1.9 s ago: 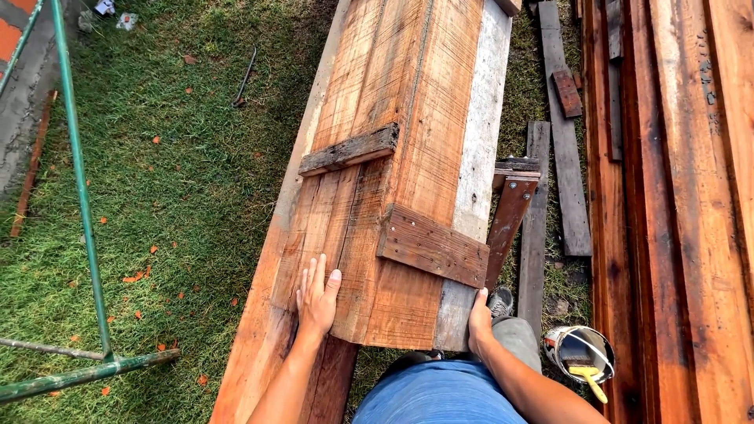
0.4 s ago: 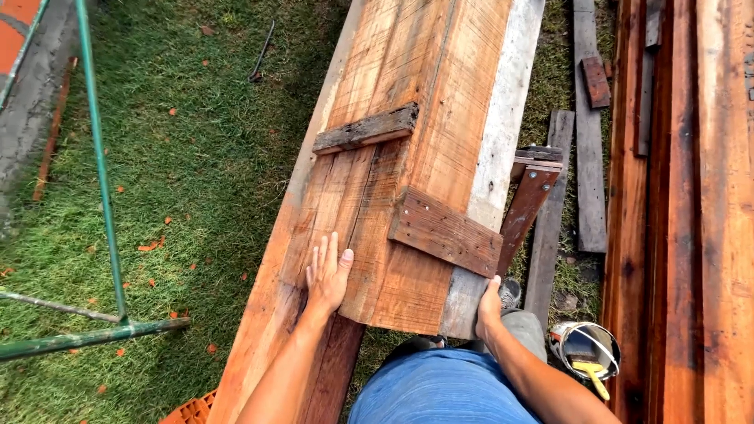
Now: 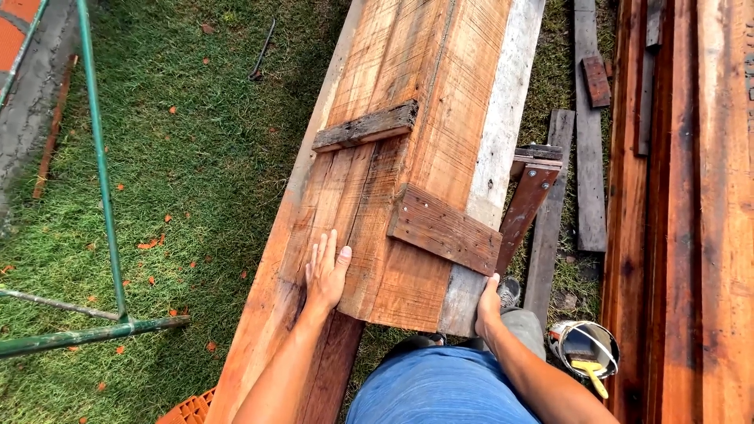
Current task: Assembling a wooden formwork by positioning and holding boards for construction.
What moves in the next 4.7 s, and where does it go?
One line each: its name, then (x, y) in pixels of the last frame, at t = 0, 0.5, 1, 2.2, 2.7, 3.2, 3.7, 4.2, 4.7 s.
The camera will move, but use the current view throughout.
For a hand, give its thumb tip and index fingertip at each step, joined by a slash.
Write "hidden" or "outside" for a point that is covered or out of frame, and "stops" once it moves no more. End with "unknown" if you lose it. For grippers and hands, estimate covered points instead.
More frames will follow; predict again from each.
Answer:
right hand: (491, 269)/(477, 283) (492, 269)/(477, 282) (492, 266)/(480, 280) (481, 294)/(478, 305) (503, 343)/(497, 340) (549, 382)/(536, 378) (491, 303)/(490, 305) (471, 287)/(478, 289) (474, 288)/(481, 290)

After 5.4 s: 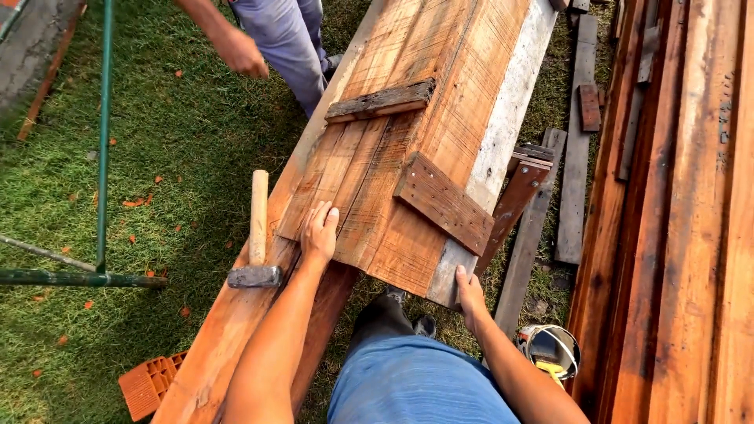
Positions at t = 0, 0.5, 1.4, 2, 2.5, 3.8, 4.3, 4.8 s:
left hand: (335, 209)/(331, 203) (335, 210)/(331, 203) (337, 210)/(331, 202) (336, 211)/(330, 202) (335, 212)/(329, 203) (344, 169)/(338, 159) (444, 20)/outside (427, 88)/(432, 71)
right hand: (461, 263)/(465, 269) (459, 262)/(463, 267) (459, 263)/(461, 268) (459, 264)/(460, 269) (458, 264)/(461, 270) (478, 275)/(473, 280) unknown

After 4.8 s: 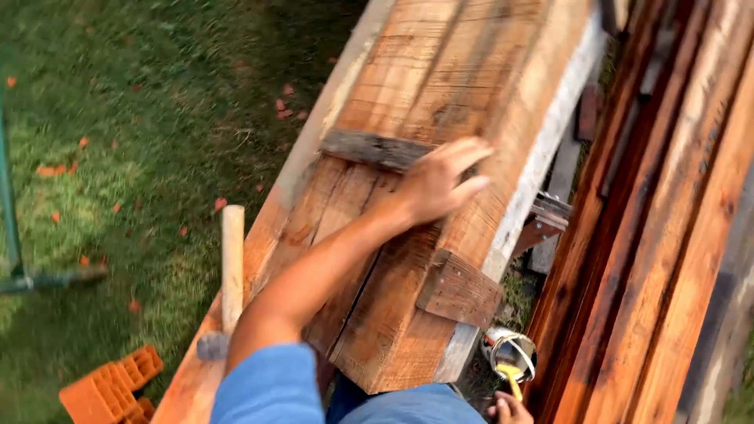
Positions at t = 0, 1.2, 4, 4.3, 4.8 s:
short reddish-brown wooden block: (588, 112) hidden (681, 55) outside outside
left hand: (486, 182)/(492, 152) (448, 330)/(439, 277) (583, 93)/(563, 38) (640, 54)/outside (651, 26)/outside
right hand: (500, 396)/(497, 389) outside (717, 40)/(681, 50) outside outside

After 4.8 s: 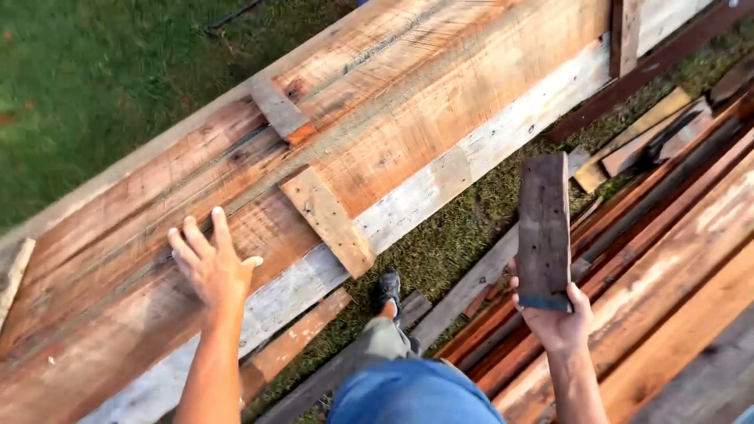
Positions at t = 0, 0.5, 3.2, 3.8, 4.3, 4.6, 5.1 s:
short reddish-brown wooden block: (544, 232) (455, 24) (380, 60) (380, 31) (390, 24) (372, 36) (400, 21)
right hand: (569, 281)/(531, 250) (455, 56)/(452, 8) (374, 76)/(381, 50) (377, 71)/(389, 57) (379, 65)/(396, 52) (384, 73)/(386, 46) (467, 34)/(419, 51)

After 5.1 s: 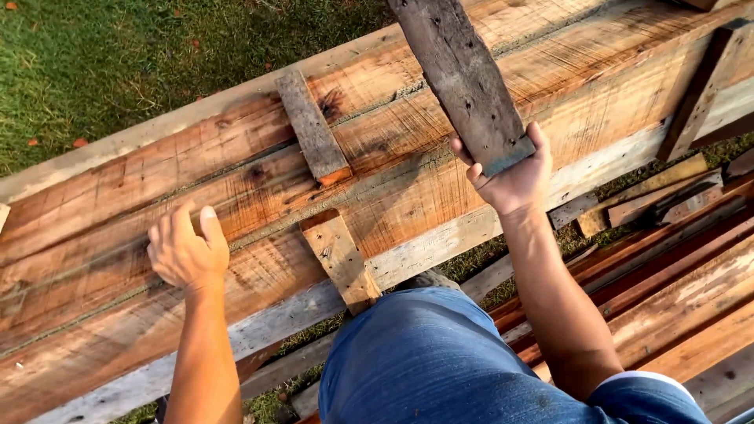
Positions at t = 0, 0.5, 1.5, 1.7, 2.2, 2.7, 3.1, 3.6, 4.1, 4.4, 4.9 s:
short reddish-brown wooden block: (463, 80) (511, 90) (556, 62) (526, 52) (443, 71) (443, 71) (447, 68) (455, 69) (456, 67) (448, 70) (448, 78)
left hand: (209, 211)/(194, 207) (202, 208)/(200, 215) (204, 210)/(202, 215) (202, 210)/(200, 216) (202, 211)/(199, 218) (198, 212)/(202, 220) (203, 213)/(199, 221) (198, 213)/(196, 226) (196, 210)/(196, 225) (202, 211)/(198, 217) (204, 210)/(202, 220)
right hand: (534, 119)/(474, 115) (555, 146)/(508, 127) (558, 77)/(559, 26) (512, 55)/(518, 12) (449, 107)/(458, 79) stops

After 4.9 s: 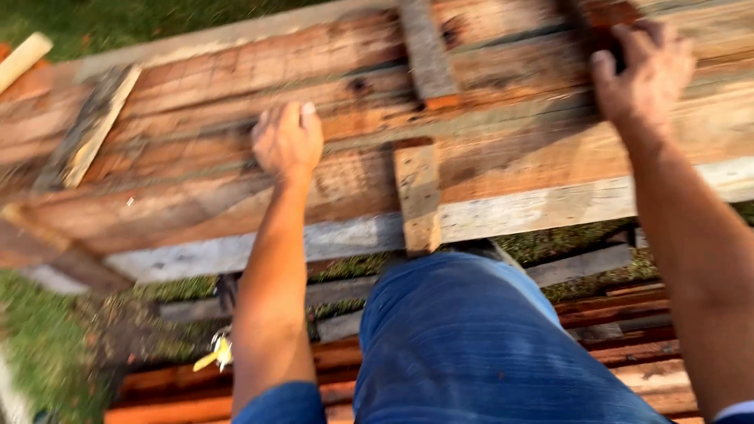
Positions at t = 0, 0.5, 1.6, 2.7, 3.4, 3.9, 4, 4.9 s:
short reddish-brown wooden block: (604, 21) (605, 20) (616, 10) (616, 10) (610, 7) (609, 9) (608, 9) (601, 30)

